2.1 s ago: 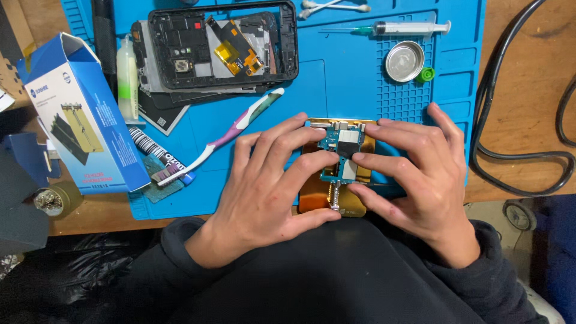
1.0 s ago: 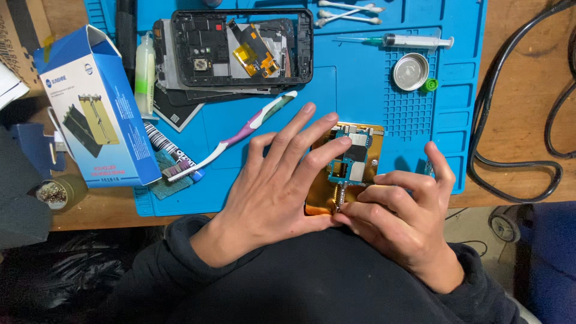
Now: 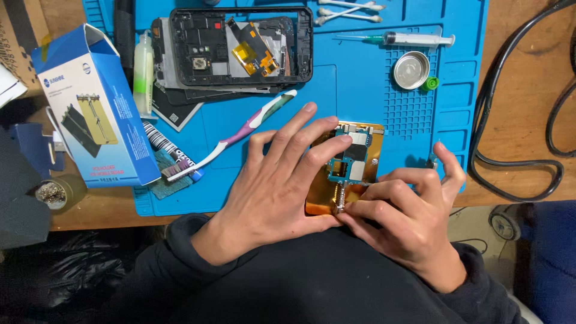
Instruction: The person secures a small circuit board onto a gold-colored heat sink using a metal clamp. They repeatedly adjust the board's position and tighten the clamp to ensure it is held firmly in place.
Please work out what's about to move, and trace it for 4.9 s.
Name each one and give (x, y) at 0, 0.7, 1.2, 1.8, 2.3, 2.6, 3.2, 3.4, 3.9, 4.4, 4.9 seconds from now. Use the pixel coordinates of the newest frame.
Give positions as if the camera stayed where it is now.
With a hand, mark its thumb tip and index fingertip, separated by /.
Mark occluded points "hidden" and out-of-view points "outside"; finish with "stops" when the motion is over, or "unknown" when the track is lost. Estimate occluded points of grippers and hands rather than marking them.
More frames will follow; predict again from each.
left hand: (349, 218)/(348, 139) (340, 201)/(350, 140) (334, 191)/(344, 119) (334, 195)/(340, 118) (336, 190)/(344, 120) (337, 188)/(344, 121) (336, 190)/(340, 131) (336, 191)/(338, 131) (347, 201)/(343, 130) (342, 179)/(341, 122) (354, 195)/(337, 123)
right hand: (340, 211)/(355, 207) (345, 197)/(356, 195) (347, 194)/(347, 190) (340, 199)/(347, 195) (356, 190)/(358, 191) (353, 185)/(361, 196) (338, 177)/(369, 200) (351, 183)/(370, 204) (350, 193)/(374, 207) (358, 183)/(369, 178) (363, 177)/(380, 169)

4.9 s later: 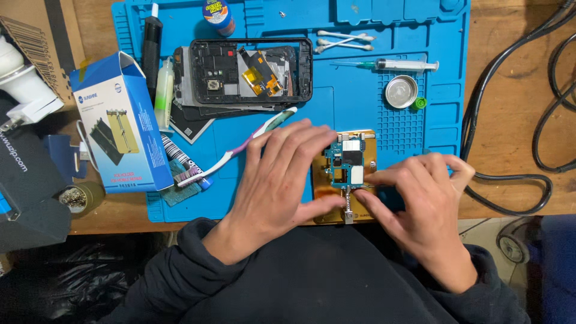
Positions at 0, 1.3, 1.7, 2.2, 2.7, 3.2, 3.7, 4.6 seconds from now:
small teal circuit board with flex cable: (347, 162) (349, 162) (350, 166) (357, 159) (346, 156) (321, 143) (321, 147) (311, 132)
left hand: (349, 202)/(333, 136) (356, 232)/(327, 146) (359, 229)/(331, 152) (358, 234)/(335, 143) (333, 174)/(324, 143) (303, 157)/(290, 146) (302, 158)/(288, 149) (345, 196)/(333, 198)
right hand: (358, 187)/(374, 180) (350, 221)/(373, 184) (350, 220)/(374, 185) (369, 189)/(375, 179) (358, 172)/(365, 171) (343, 215)/(359, 211) (351, 209)/(362, 205) (359, 200)/(361, 194)

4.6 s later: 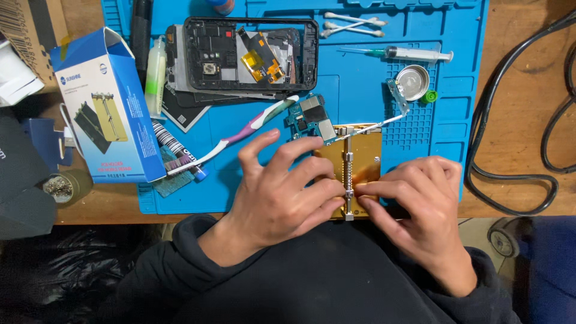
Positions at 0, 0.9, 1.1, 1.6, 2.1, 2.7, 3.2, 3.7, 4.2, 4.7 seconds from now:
left hand: (346, 190)/(333, 192) (348, 191)/(336, 190) (349, 190)/(337, 190) (351, 184)/(336, 191) (348, 206)/(337, 190) (356, 221)/(335, 189) stops
right hand: (359, 194)/(362, 188) (353, 201)/(359, 195) (348, 201)/(353, 194) (347, 200)/(363, 198) (352, 209)/(356, 188) (347, 199)/(354, 194) (354, 200)/(360, 191) (348, 201)/(354, 193) (348, 200)/(352, 195) (354, 205)/(358, 199)

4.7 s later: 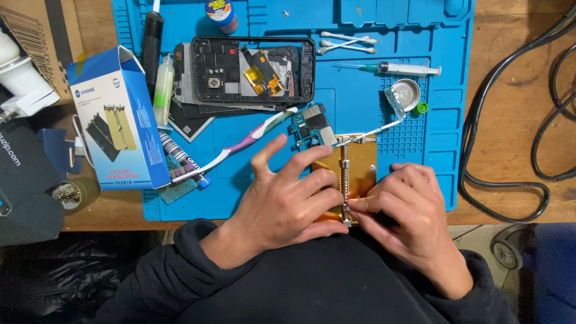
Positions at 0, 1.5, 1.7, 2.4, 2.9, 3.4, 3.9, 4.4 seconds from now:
left hand: (354, 227)/(332, 200) (348, 199)/(333, 196) (349, 198)/(332, 195) (350, 198)/(330, 201) (345, 188)/(335, 202) (349, 198)/(337, 198) (349, 195)/(334, 199) (348, 203)/(337, 200)

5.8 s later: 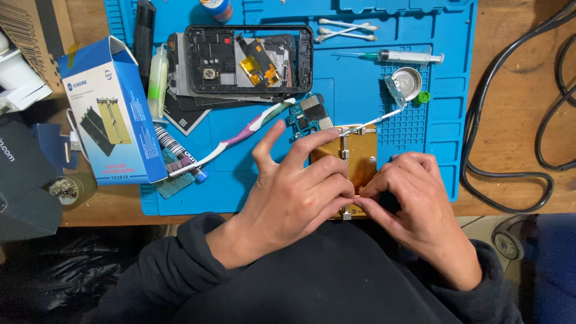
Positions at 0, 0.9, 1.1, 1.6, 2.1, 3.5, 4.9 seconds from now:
left hand: (355, 195)/(345, 194) (357, 199)/(340, 198) (355, 194)/(345, 196) (349, 214)/(329, 190) (346, 218)/(331, 195) (351, 218)/(331, 193) (351, 215)/(322, 197)
right hand: (354, 199)/(372, 196) (339, 222)/(369, 199) (340, 222)/(370, 199) (342, 226)/(359, 190) (353, 199)/(349, 190) (349, 208)/(360, 199) (345, 199)/(351, 197)

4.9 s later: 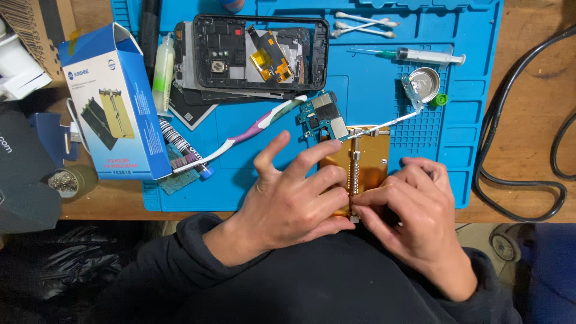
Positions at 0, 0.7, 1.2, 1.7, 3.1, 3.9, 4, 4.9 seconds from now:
left hand: (359, 219)/(330, 200) (362, 209)/(337, 216) (359, 208)/(335, 218) (356, 214)/(336, 216) (357, 220)/(341, 223) (359, 217)/(337, 217) (362, 216)/(337, 219) (355, 220)/(345, 213)
right hand: (354, 203)/(360, 201) (354, 203)/(369, 199) (357, 200)/(368, 196) (355, 202)/(360, 192) (357, 207)/(363, 199) (361, 205)/(366, 200) (360, 203)/(366, 197) (362, 208)/(366, 179)

